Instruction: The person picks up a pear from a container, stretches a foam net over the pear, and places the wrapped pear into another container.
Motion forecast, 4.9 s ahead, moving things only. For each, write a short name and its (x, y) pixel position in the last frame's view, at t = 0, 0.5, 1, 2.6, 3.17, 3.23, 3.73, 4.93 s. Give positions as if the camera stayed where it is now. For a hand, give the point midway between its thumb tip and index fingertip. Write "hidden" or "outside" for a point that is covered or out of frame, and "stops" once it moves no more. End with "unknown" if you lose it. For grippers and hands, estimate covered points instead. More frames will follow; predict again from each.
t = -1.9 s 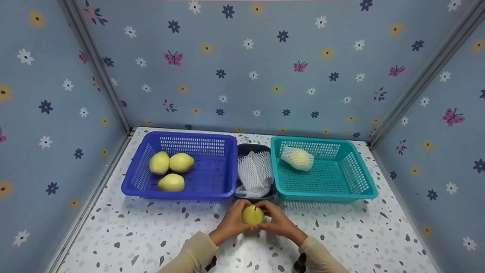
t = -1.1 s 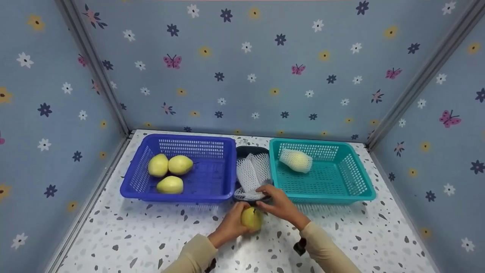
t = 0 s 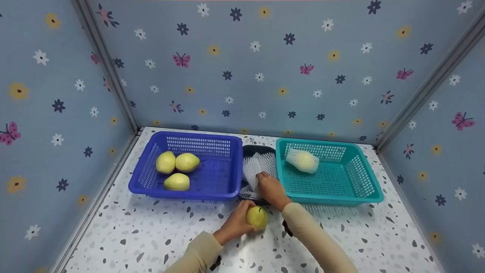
white foam net: (252, 171) (255, 170) (262, 169) (264, 199) (259, 207) (258, 207) (260, 206) (258, 214)
left hand: (249, 214) (249, 214) (250, 215) (247, 183) (250, 191) (250, 192) (246, 191) (242, 201)
right hand: (253, 176) (258, 160) (271, 156) (278, 184) (262, 192) (261, 192) (262, 195) (262, 203)

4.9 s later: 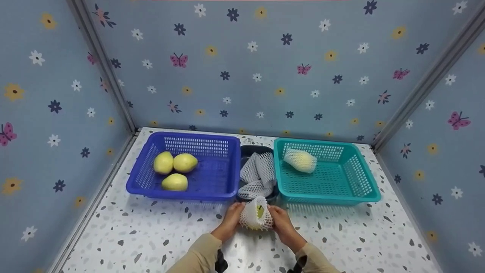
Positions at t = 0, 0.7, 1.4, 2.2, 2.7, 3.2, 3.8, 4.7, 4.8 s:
yellow pear: (256, 218) (257, 218) (257, 218) (257, 213) (256, 211) (258, 213) (259, 213) (287, 180) (291, 176)
white foam net: (256, 214) (257, 216) (257, 216) (257, 211) (256, 210) (258, 212) (259, 212) (287, 179) (291, 174)
right hand: (260, 203) (261, 209) (263, 207) (263, 201) (259, 200) (267, 195) (254, 209) (280, 177) (284, 173)

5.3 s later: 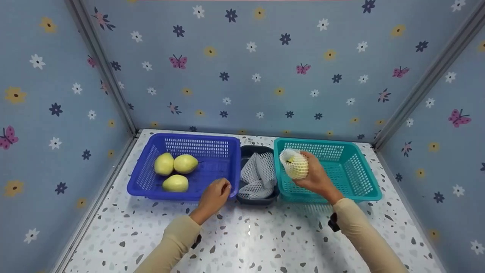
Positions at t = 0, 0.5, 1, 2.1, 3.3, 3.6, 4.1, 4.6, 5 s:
yellow pear: (296, 167) (299, 167) (294, 173) (296, 174) (301, 177) stops
white foam net: (295, 165) (296, 165) (292, 172) (294, 174) (300, 177) stops
left hand: (225, 184) (221, 187) (220, 189) (219, 189) (205, 178) (186, 173) (176, 177) stops
right hand: (291, 162) (295, 164) (293, 170) (288, 167) (283, 190) stops

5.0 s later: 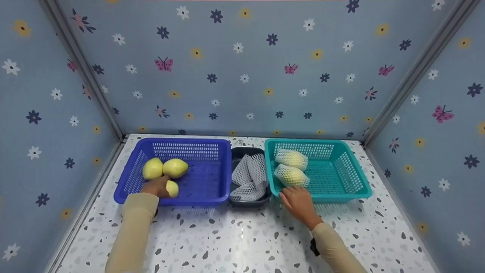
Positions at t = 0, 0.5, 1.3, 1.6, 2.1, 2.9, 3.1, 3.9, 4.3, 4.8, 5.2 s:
yellow pear: (170, 189) (173, 183) (214, 189) (229, 195) (241, 198) (248, 198) (248, 198) (249, 205) (249, 211) (248, 218) (248, 219)
left hand: (166, 186) (168, 179) (210, 187) (225, 193) (239, 190) (240, 190) (240, 193) (242, 200) (242, 207) (241, 213) (242, 215)
right hand: (276, 191) (276, 191) (276, 192) (275, 190) (244, 196) (244, 196) (244, 195) (246, 201) (246, 207) (245, 213) (246, 214)

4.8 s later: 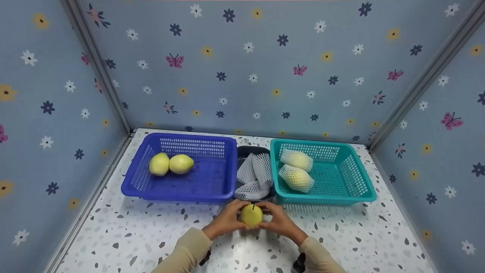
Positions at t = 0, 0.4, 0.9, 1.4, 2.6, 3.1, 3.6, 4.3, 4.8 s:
white foam net: (261, 168) (261, 168) (261, 168) (261, 168) (256, 172) (255, 170) (258, 179) (255, 188) (260, 203)
left hand: (245, 211) (245, 212) (245, 212) (245, 213) (245, 214) (245, 204) (232, 170) (238, 172) (245, 180)
right hand: (249, 211) (250, 212) (256, 195) (260, 174) (257, 164) (260, 158) (268, 169) (269, 174) (253, 184)

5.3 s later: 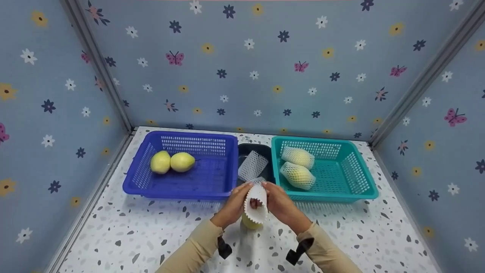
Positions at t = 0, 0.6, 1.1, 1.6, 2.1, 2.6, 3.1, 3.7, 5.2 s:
yellow pear: (252, 220) (252, 220) (252, 220) (252, 220) (255, 215) (255, 216) (255, 218) (253, 212) (256, 206)
white foam net: (256, 204) (256, 206) (255, 211) (256, 211) (255, 212) (255, 215) (254, 217) (253, 211) (256, 205)
left hand: (249, 180) (243, 189) (240, 197) (240, 196) (239, 199) (237, 203) (236, 200) (235, 196) (246, 192)
right hand: (255, 181) (258, 191) (255, 196) (256, 196) (255, 199) (257, 202) unknown

